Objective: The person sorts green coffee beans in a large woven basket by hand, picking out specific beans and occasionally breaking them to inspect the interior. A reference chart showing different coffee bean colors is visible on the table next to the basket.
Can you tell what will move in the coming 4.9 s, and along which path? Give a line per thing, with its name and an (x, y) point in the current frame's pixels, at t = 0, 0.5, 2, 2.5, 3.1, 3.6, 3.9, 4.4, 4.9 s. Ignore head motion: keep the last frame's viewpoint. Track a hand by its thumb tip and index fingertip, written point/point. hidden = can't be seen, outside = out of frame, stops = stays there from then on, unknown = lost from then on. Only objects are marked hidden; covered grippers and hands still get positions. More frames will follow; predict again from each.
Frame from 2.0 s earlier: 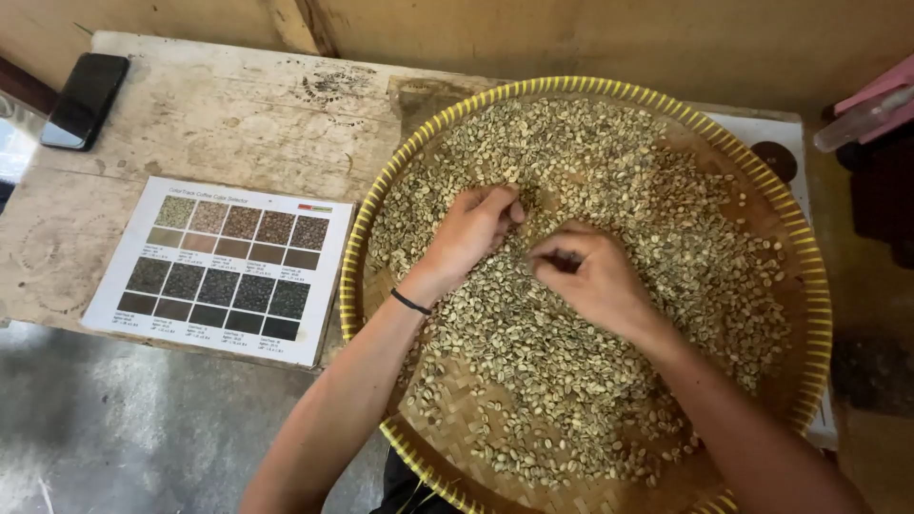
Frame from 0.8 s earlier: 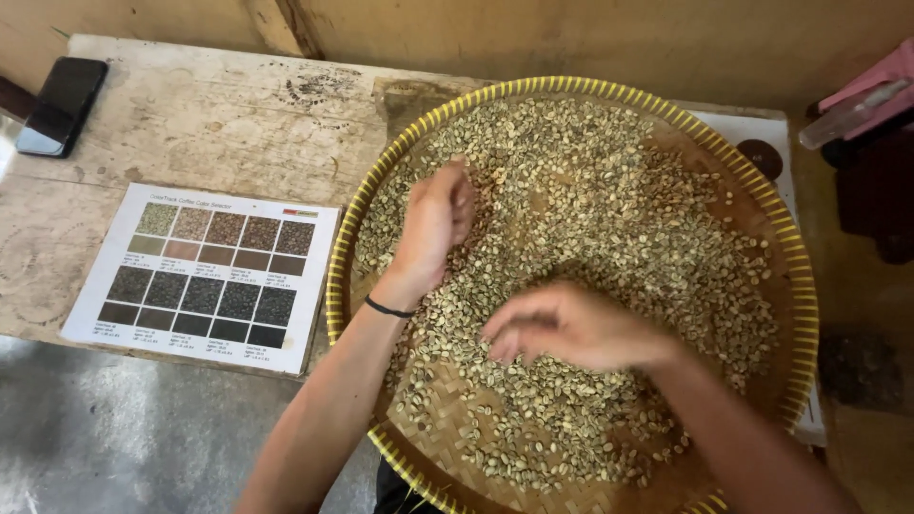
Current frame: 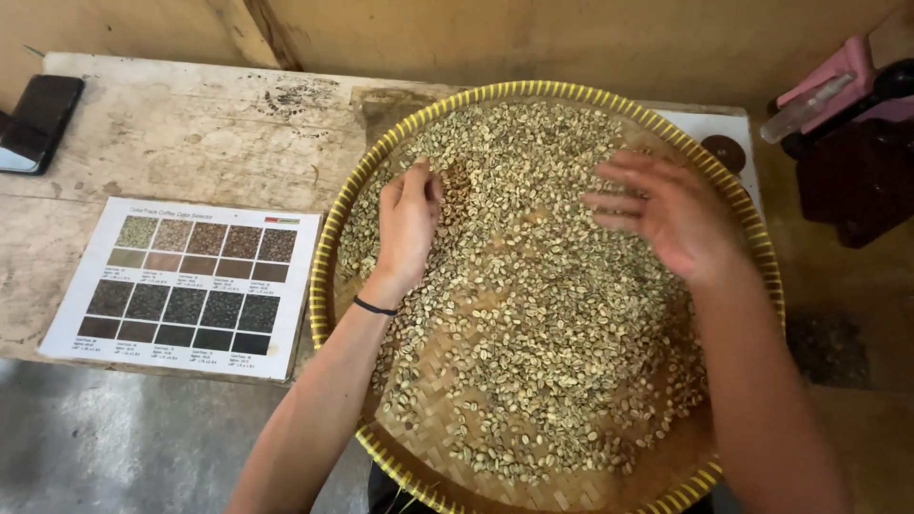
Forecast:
handful of dark coffee beans: hidden hidden hidden (512, 265) (516, 276) (530, 298) (518, 286) (514, 279) (526, 312)
left hand: (424, 165)/(444, 200) (421, 164)/(439, 198) (464, 218)/(472, 227) (535, 269)/(533, 265) (535, 280)/(537, 274) (558, 313)/(556, 299) (535, 296)/(537, 292) (536, 286)/(541, 275) (552, 335)/(555, 324)
right hand: (626, 164)/(610, 142) (604, 181)/(609, 154) (610, 229)/(584, 222) (577, 280)/(568, 276) (607, 295)/(594, 293) (593, 292)/(593, 291) (573, 302)/(576, 295) (575, 263)/(568, 258) (583, 254)/(573, 250)

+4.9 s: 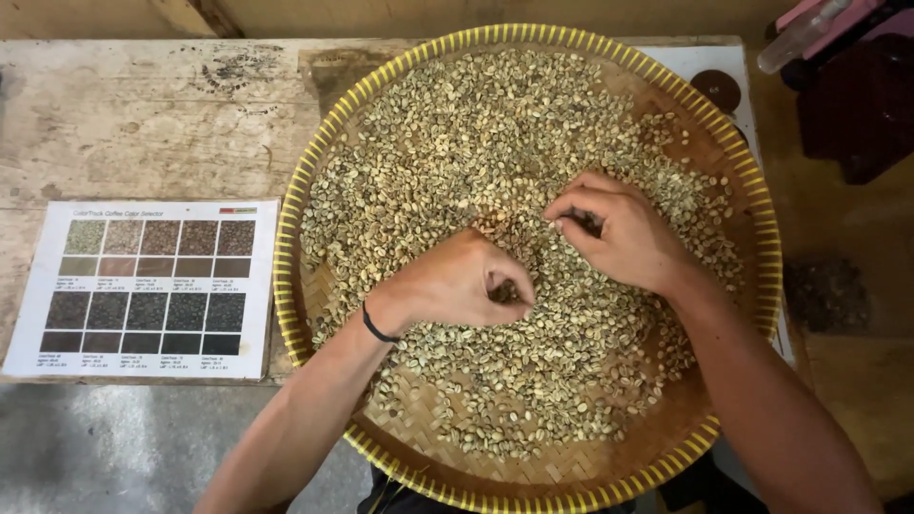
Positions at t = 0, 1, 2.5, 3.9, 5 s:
left hand: (531, 314)/(535, 300) (502, 306)/(509, 288) (500, 208)/(516, 237) (501, 201)/(484, 233) (502, 226)/(535, 233)
right hand: (562, 222)/(550, 218) (526, 311)/(521, 297) (558, 316)/(549, 305) (538, 320)/(530, 310) (584, 326)/(581, 331)

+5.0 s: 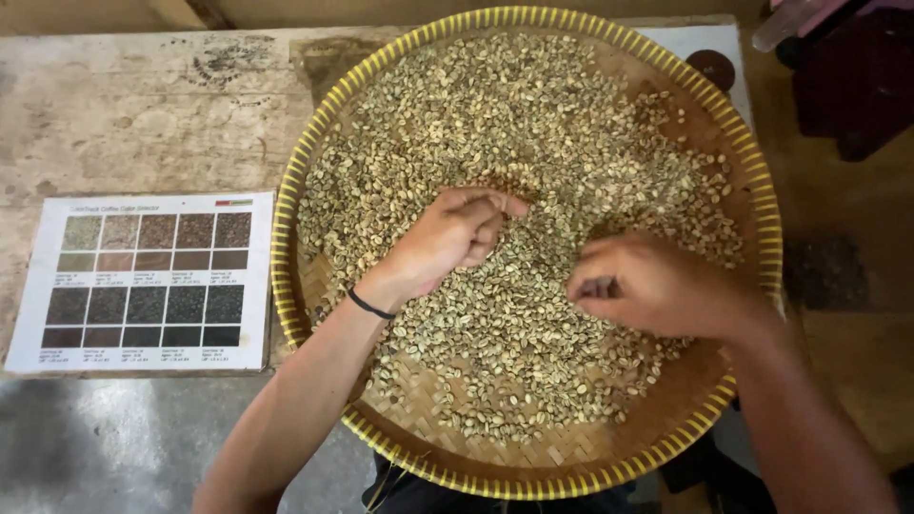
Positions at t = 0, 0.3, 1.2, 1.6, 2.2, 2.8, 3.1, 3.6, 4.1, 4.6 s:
left hand: (495, 210)/(529, 215) (532, 243)/(561, 251) (531, 242)/(559, 257) (526, 239)/(555, 251) (529, 231)/(560, 251) (521, 207)/(513, 242) (494, 180)/(480, 215) (478, 172)/(462, 215) (494, 189)/(470, 234) (510, 204)/(482, 247)
right hand: (580, 308)/(578, 313) (591, 323)/(582, 320) (603, 288)/(596, 290) (591, 278)/(583, 279) (570, 271)/(557, 261) (585, 294)/(572, 284) (552, 354)/(533, 352) (611, 301)/(583, 279) (607, 278)/(578, 260) (593, 348)/(580, 343)

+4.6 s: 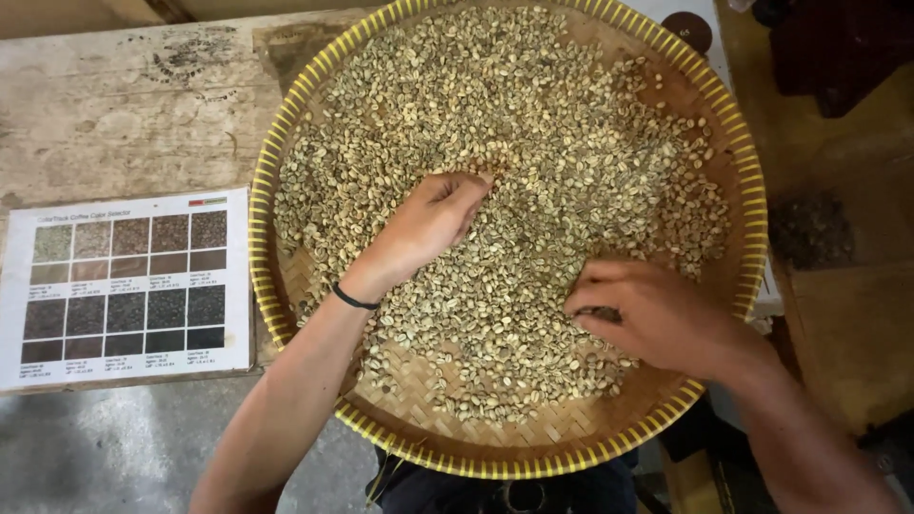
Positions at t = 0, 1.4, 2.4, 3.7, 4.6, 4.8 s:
left hand: (487, 179)/(460, 224) (476, 159)/(508, 213) (312, 102)/(314, 140) (331, 105)/(363, 141) (331, 102)/(358, 134) (324, 101)/(345, 134)
right hand: (582, 321)/(569, 317) (511, 231)/(502, 225) (431, 191)/(416, 149) (557, 79)/(545, 48) (409, 171)/(386, 110) (363, 288)/(339, 230)

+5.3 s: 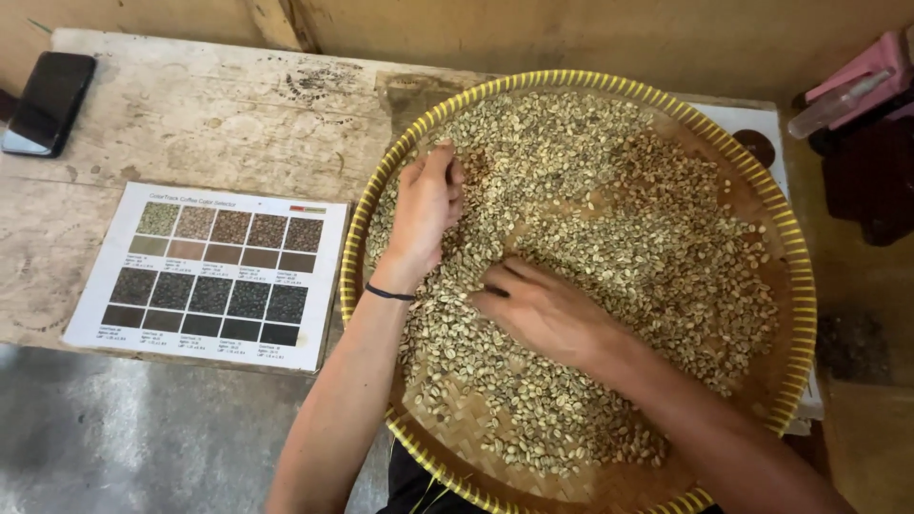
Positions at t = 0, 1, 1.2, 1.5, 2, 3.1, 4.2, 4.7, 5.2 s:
left hand: (446, 145)/(459, 180) (454, 152)/(471, 185) (458, 156)/(477, 189) (464, 158)/(486, 192) (475, 167)/(494, 198) (459, 160)/(460, 193) (531, 187)/(549, 235) (489, 171)/(484, 203) (503, 176)/(498, 210)
right hand: (488, 316)/(477, 312) (505, 277)/(498, 276) (499, 278)/(495, 274) (498, 279)/(495, 273) (503, 267)/(502, 264) (544, 282)/(539, 275) (550, 246)/(542, 234) (559, 265)/(553, 263) (582, 239)/(573, 239)

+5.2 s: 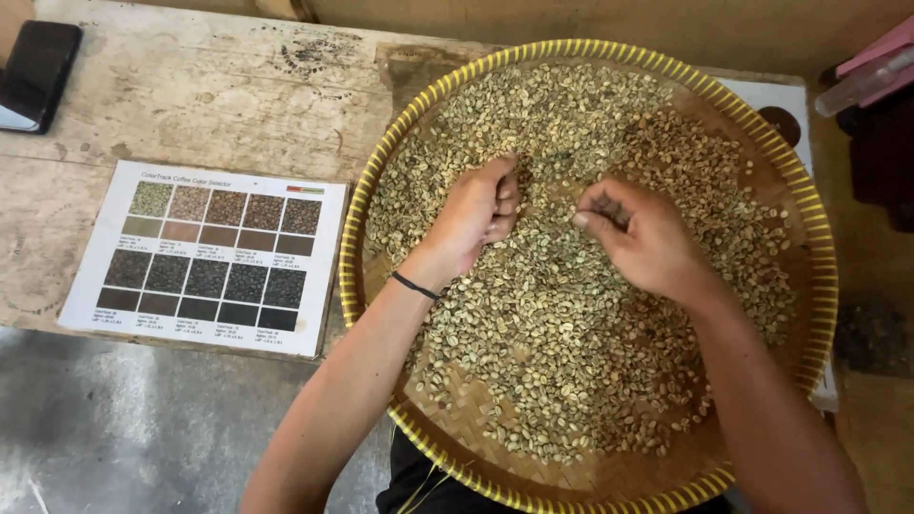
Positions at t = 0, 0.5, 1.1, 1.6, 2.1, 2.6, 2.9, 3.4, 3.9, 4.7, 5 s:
single green coffee bean: (577, 216) (574, 218) (581, 208) (582, 202) (580, 199) (584, 196) (595, 197) (597, 193) (602, 186) (606, 181) hidden
left hand: (509, 155)/(503, 191) (513, 159)/(512, 194) (579, 226)/(588, 205) (579, 211)/(587, 201) (580, 202)/(592, 194) (577, 204)/(588, 193) (545, 181)/(560, 188) (514, 162)/(513, 180) (525, 168)/(530, 182) (561, 182)/(551, 200) (540, 163)/(552, 184)
right hand: (592, 223)/(582, 223) (583, 227)/(581, 234) (588, 205)/(583, 220) (589, 198)/(582, 217) (588, 199)/(576, 217) (592, 198)/(575, 206) (603, 202)/(590, 216) (603, 204)/(601, 218) (611, 193)/(608, 206) (616, 195)/(611, 208) (607, 191)/(600, 204)

